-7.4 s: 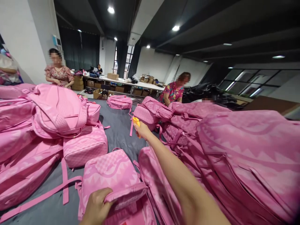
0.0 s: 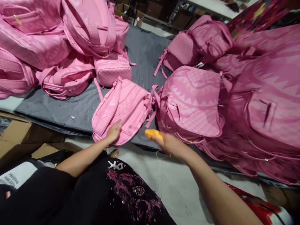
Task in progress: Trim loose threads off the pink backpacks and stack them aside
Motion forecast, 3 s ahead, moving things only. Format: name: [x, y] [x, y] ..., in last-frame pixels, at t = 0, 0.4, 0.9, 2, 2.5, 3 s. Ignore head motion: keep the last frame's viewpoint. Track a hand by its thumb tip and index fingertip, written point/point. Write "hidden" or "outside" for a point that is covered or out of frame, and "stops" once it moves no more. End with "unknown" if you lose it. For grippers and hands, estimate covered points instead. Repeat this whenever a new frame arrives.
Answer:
yellow-handled tool with metal tip: [153, 135] [153, 146] [142, 141] [153, 151] [140, 157] [144, 156]
pink shark-print backpack: [123, 111] [130, 110] [132, 111] [132, 111] [133, 111] [137, 109]
left hand: [120, 124]/[120, 121] [135, 123]/[135, 118] [111, 116]/[114, 119] [114, 114]/[121, 114] [127, 133]/[123, 123] [134, 128]/[136, 114]
right hand: [154, 133]/[156, 133] [152, 148]/[157, 149] [141, 144]/[144, 145] [152, 154]/[154, 156] [141, 160]/[143, 161] [143, 160]/[143, 160]

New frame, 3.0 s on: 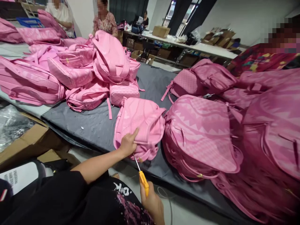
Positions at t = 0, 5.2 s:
yellow-handled tool with metal tip: [143, 181] [152, 139]
pink shark-print backpack: [139, 127] [133, 107]
left hand: [134, 145]/[138, 132] [127, 164]/[130, 164]
right hand: [141, 185]/[142, 187] [146, 141]/[153, 140]

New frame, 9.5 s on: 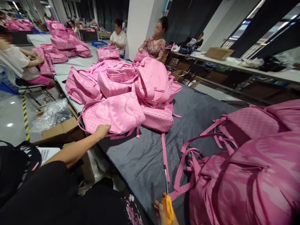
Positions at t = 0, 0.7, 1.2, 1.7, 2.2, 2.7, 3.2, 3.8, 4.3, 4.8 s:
yellow-handled tool with metal tip: hidden [177, 219] [173, 189] [144, 155] [138, 151] [150, 159] [162, 156] [176, 153] [190, 172] [155, 223]
pink shark-print backpack: [112, 114] [143, 153] [142, 157] [139, 151] [139, 150] [139, 149] [137, 151] [138, 152] [140, 152] hidden
left hand: [107, 131]/[110, 129] [114, 129]/[112, 128] [124, 162]/[121, 150] [113, 143]/[117, 148] [115, 143]/[119, 149] [125, 149]/[124, 143] [144, 184]/[144, 164] [143, 169]/[143, 172] [142, 169]/[144, 162] unknown

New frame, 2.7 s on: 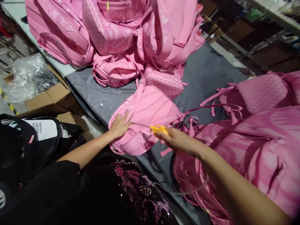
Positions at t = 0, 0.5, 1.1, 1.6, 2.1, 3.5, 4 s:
yellow-handled tool with metal tip: [158, 130] [171, 127] [187, 124] [198, 141] [154, 174] hidden [147, 180]
pink shark-print backpack: [143, 120] [141, 122] [143, 123] [144, 122] hidden [154, 126] [156, 129]
left hand: [129, 120]/[126, 114] [146, 148]/[148, 133] [147, 138]/[146, 139] [146, 137]/[147, 131] unknown

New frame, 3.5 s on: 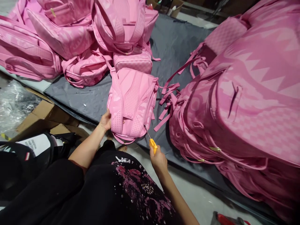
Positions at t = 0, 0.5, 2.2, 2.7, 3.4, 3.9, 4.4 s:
yellow-handled tool with metal tip: hidden [144, 155] [160, 147] hidden hidden [137, 134] [136, 114]
pink shark-print backpack: [132, 104] [133, 106] [137, 103] [136, 92] [132, 77] [132, 82] [141, 81]
left hand: [108, 107]/[118, 108] [120, 117]/[119, 113] [128, 79]/[124, 88] [140, 94]/[137, 96] [136, 72]/[129, 80] [138, 74]/[132, 81] [144, 71]/[136, 79]

